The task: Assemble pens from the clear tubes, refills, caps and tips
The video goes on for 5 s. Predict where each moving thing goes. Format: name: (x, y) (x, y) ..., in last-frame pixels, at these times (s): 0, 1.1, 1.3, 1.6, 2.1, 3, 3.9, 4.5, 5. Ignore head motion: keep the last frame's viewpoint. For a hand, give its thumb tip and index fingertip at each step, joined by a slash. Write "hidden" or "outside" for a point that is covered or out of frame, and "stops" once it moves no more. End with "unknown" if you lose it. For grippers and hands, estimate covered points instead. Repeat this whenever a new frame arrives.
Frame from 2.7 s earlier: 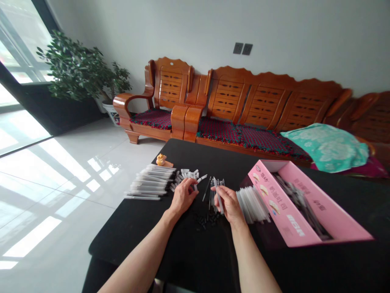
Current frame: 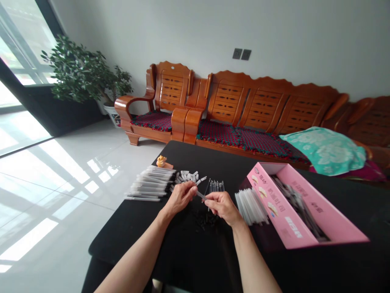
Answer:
clear pen barrel with refill: (205, 199) (189, 203) (153, 176) (152, 175) (152, 176) hidden hidden hidden hidden
clear pen tube: hidden hidden hidden hidden hidden (237, 203) (229, 209) (232, 186) (233, 184)
left hand: (198, 188)/(197, 195) (177, 187)/(177, 189) (145, 168)/(146, 171) (140, 167)/(142, 170) (139, 171)/(142, 171) (182, 214)/(179, 227) (182, 216)/(182, 224) (201, 198)/(202, 194) (199, 194)/(199, 196)
right hand: (205, 201)/(203, 203) (212, 209)/(205, 213) (221, 218)/(215, 221) (223, 222)/(218, 224) (217, 209)/(213, 213) (239, 209)/(240, 214) (227, 213)/(227, 217) (227, 187)/(228, 188) (230, 183)/(230, 183)

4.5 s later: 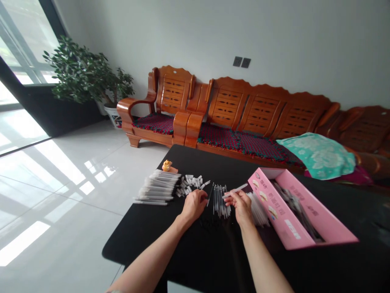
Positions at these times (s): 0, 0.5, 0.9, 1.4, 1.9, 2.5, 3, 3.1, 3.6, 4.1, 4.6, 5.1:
clear pen tube: (235, 190) (236, 188) (241, 190) (241, 189) (238, 190) (238, 192) (236, 191) (236, 191) (226, 193) stops
thin pen refill: (210, 195) (209, 192) (211, 191) (216, 191) (219, 193) hidden hidden hidden hidden hidden hidden hidden
small black pen tip: hidden hidden hidden hidden hidden hidden hidden (207, 208) (208, 195) stops
left hand: (206, 202)/(207, 198) (203, 198)/(203, 200) (206, 196)/(207, 196) (204, 194)/(205, 194) (208, 194)/(206, 193) (206, 194)/(204, 195) (207, 215)/(207, 215) (210, 209)/(208, 208) (209, 193)/(206, 194) (210, 194)/(207, 196) (209, 190)/(209, 194) (210, 191)/(209, 194)
right hand: (231, 191)/(231, 192) (233, 188)/(233, 187) (238, 189)/(237, 188) (238, 189)/(238, 188) (235, 190)/(233, 189) (236, 191)/(234, 190) (234, 192)/(232, 190) (233, 192)/(231, 190) (223, 194)/(221, 192) stops

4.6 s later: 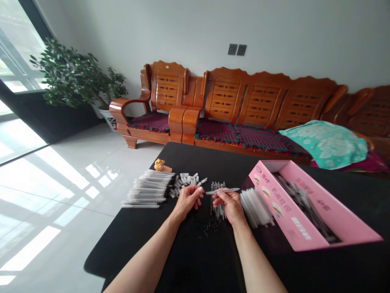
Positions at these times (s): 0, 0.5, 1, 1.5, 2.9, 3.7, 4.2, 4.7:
clear pen tube: (223, 190) (222, 191) (223, 190) (222, 191) (221, 190) (207, 196) stops
left hand: (204, 189)/(204, 193) (205, 190)/(205, 193) (204, 188)/(205, 191) (204, 189)/(205, 195) (188, 192)/(189, 185) (193, 183)/(190, 179) (194, 182)/(194, 181) (193, 182)/(196, 182)
right hand: (219, 192)/(216, 192) (218, 192)/(216, 192) (219, 192)/(216, 191) (219, 192)/(216, 192) (219, 192)/(218, 195) (207, 199)/(202, 195) (206, 198)/(202, 196) (205, 194)/(201, 202)

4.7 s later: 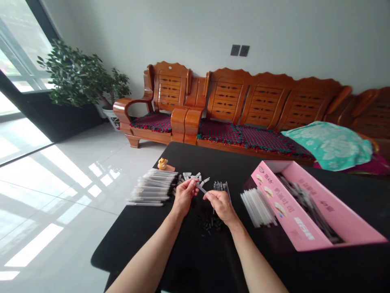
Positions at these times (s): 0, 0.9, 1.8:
clear pen tube: (207, 195) (171, 176) hidden
left hand: (196, 180)/(199, 181) (158, 170)/(157, 166) (142, 173)/(139, 168)
right hand: (208, 193)/(204, 201) (217, 190)/(215, 192) (241, 195)/(241, 197)

